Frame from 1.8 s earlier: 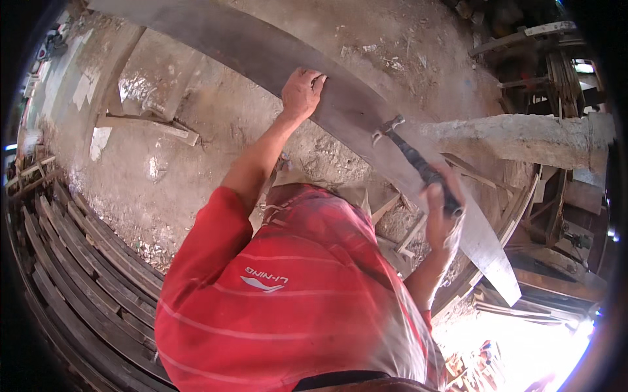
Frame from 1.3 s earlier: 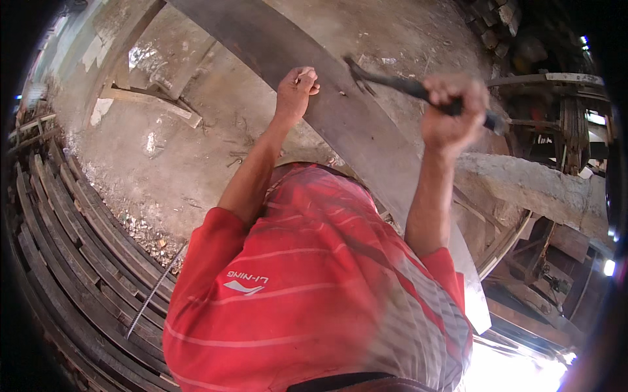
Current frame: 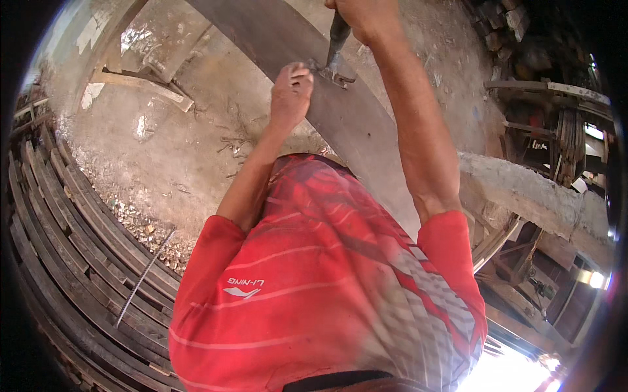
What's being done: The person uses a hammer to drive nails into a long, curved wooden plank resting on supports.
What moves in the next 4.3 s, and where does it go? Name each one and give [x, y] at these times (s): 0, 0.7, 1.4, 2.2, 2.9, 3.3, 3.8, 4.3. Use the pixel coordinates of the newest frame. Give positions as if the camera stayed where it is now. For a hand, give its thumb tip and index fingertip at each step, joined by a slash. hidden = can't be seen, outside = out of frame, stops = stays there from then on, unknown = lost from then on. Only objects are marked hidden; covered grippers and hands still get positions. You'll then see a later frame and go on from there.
claw hammer with black handle: [338, 39] [367, 49] [295, 24] [423, 208] [327, 326] [339, 300] [359, 289] [373, 305]
long grey-brown wooden plank: [289, 49] [289, 49] [289, 49] [289, 49] [374, 115] [358, 122] [356, 129] [365, 154]
left hand: [310, 79]/[300, 65] [291, 96]/[284, 85] [302, 105]/[290, 85] [327, 184]/[325, 181] [403, 165]/[429, 149] [391, 155]/[391, 138] [389, 155]/[391, 140] [387, 172]/[393, 149]
right hand: outside outside outside [465, 193]/[438, 192] [346, 334]/[334, 331] [360, 297]/[346, 297] [385, 286]/[378, 283] [402, 304]/[398, 305]

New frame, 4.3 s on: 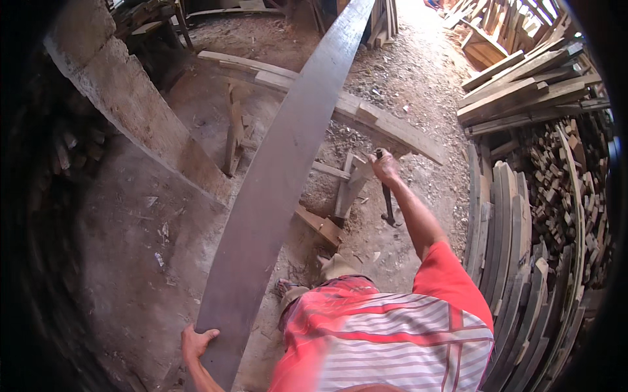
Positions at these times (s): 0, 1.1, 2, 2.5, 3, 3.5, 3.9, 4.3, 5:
claw hammer with black handle: [386, 193] hidden hidden hidden hidden hidden hidden hidden outside
long grey-brown wooden plank: [234, 294] [238, 341] [225, 339] [226, 338] [213, 327] [216, 317] [233, 326] outside outside
left hand: [217, 331]/[202, 322] [240, 341]/[217, 340] [243, 338]/[223, 342] [250, 343]/[232, 347] [245, 338]/[230, 343] [224, 320]/[203, 310] [224, 318]/[204, 313] [331, 364]/[336, 363] outside
right hand: [369, 153]/[374, 154] [303, 195]/[304, 191] [294, 210]/[295, 207] [296, 218]/[298, 214] [299, 231]/[301, 227] [276, 234]/[278, 230] [252, 237]/[255, 233] [267, 281]/[268, 276] outside

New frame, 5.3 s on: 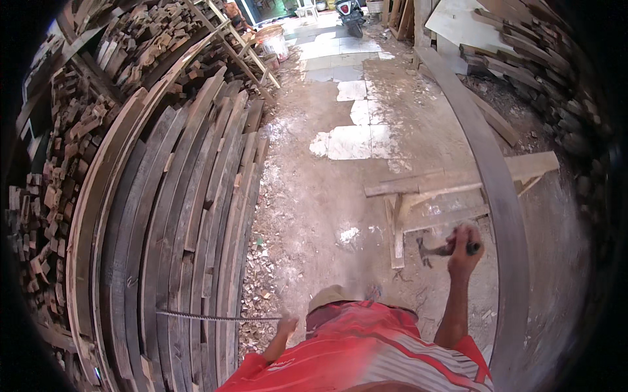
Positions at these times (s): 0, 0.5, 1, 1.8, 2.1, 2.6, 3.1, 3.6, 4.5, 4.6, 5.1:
claw hammer with black handle: [444, 250] [419, 157] [427, 163] [343, 48] [340, 34] [359, 29] [384, 40] [441, 52] [484, 122] [483, 123] [490, 97]
long grey-brown wooden plank: [512, 274] [512, 274] [512, 274] [512, 274] [512, 274] [512, 274] [512, 274] [512, 274] [486, 81] [486, 82] [496, 110]
left hand: [301, 323]/[298, 320] [275, 256]/[275, 260] [272, 173]/[273, 177] [331, 81]/[338, 90] [339, 69]/[344, 75] [360, 63]/[364, 67] [371, 60]/[372, 68] [416, 67]/[415, 76] [431, 77]/[428, 84] stops
right hand: [464, 226]/[456, 234] [435, 138]/[431, 146] [449, 138]/[450, 145] [349, 40]/[347, 46] [343, 29]/[343, 35] [354, 27]/[354, 31] [384, 36]/[385, 43] [445, 53]/[444, 55] [494, 125]/[491, 123] [494, 128]/[491, 124] [505, 96]/[500, 102]

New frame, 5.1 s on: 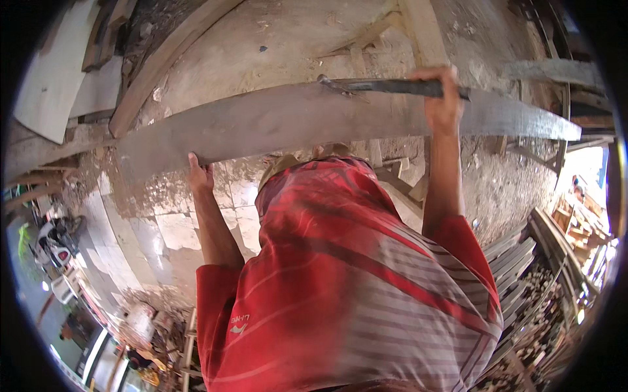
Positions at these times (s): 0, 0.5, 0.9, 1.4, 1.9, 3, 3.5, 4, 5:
claw hammer with black handle: [392, 86] [349, 87] [325, 98] [262, 127] [256, 94] [275, 125] [268, 147] [292, 178] [256, 279]
long grey-brown wooden plank: [446, 110] [405, 115] [419, 108] [413, 134] [357, 148] [295, 163] [318, 147] [311, 103] [311, 103]
left hand: [188, 154]/[196, 151] [190, 145]/[193, 145] [191, 153]/[204, 146] [192, 151]/[205, 151] [268, 145]/[259, 142] [145, 167]/[156, 177] [136, 170]/[149, 173] [248, 271]/[244, 271] [228, 289]/[229, 285]
right hand: [441, 73]/[422, 78] [354, 47]/[358, 70] [296, 123]/[321, 113] [190, 163]/[214, 139] [211, 11]/[245, 34] [325, 88]/[322, 111] [300, 148]/[301, 147] [307, 183]/[309, 180] [246, 282]/[248, 279]

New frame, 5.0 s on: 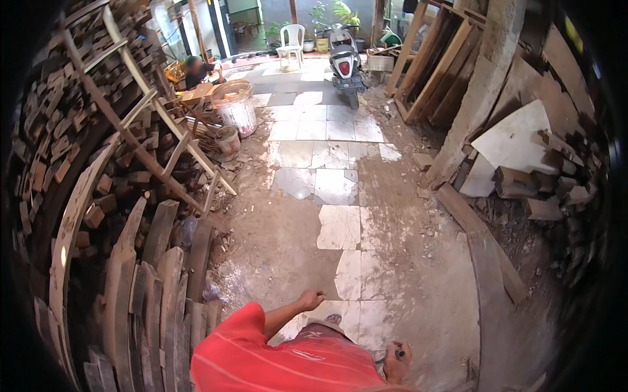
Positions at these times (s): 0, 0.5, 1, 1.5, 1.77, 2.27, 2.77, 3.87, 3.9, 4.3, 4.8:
claw hammer with black handle: [398, 356] [363, 377] [343, 380] [291, 381] [292, 391] outside outside outside outside outside outside
left hand: [325, 298]/[323, 297] [318, 340]/[318, 339] [299, 334]/[301, 332] [288, 369]/[289, 363] [289, 382]/[289, 377] outside outside/[288, 390] [279, 357]/[270, 355] [276, 356]/[268, 354] [346, 349]/[338, 348] outside
right hand: [392, 345]/[393, 347] [357, 373]/[359, 374] [336, 376]/[339, 376] [289, 378]/[293, 368] [289, 386]/[296, 380] outside outside outside outside outside outside

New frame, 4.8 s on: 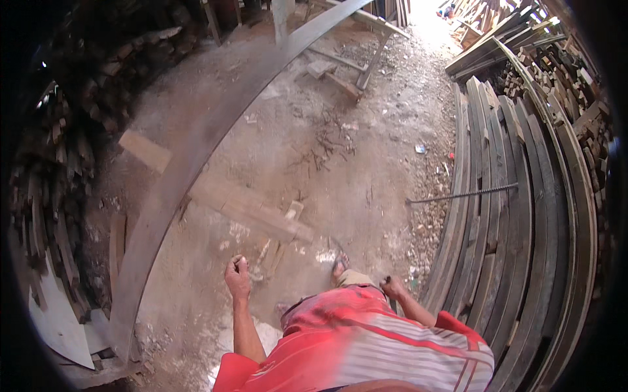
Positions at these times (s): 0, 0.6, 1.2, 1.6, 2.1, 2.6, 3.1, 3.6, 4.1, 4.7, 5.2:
claw hammer with black handle: [391, 292] [409, 255] [379, 168] [356, 117] [300, 68] [306, 66] [311, 73] [338, 81] [359, 77] [380, 79] [393, 56]
long grey-brown wooden plank: [201, 142] [201, 142] [247, 83] [254, 81] [265, 69] [276, 54] [283, 51] [299, 54] [298, 66] [298, 69] [306, 58]
left hand: [241, 260]/[240, 259] [270, 145]/[259, 139] [250, 94]/[235, 79] [247, 83]/[232, 74] [257, 74]/[247, 81] [265, 67]/[263, 74] [268, 66]/[255, 67] [295, 85]/[287, 72] [301, 97]/[294, 79] [299, 96]/[292, 77] [356, 68]/[353, 77]
right hand: [381, 281]/[384, 284] [401, 251]/[403, 256] [385, 200]/[388, 204] [352, 115]/[353, 117] [294, 67]/[299, 69] [287, 64]/[294, 69] [291, 71]/[294, 75] [334, 80]/[334, 83] [353, 76]/[356, 79] [380, 76]/[382, 82] [399, 57]/[396, 61]

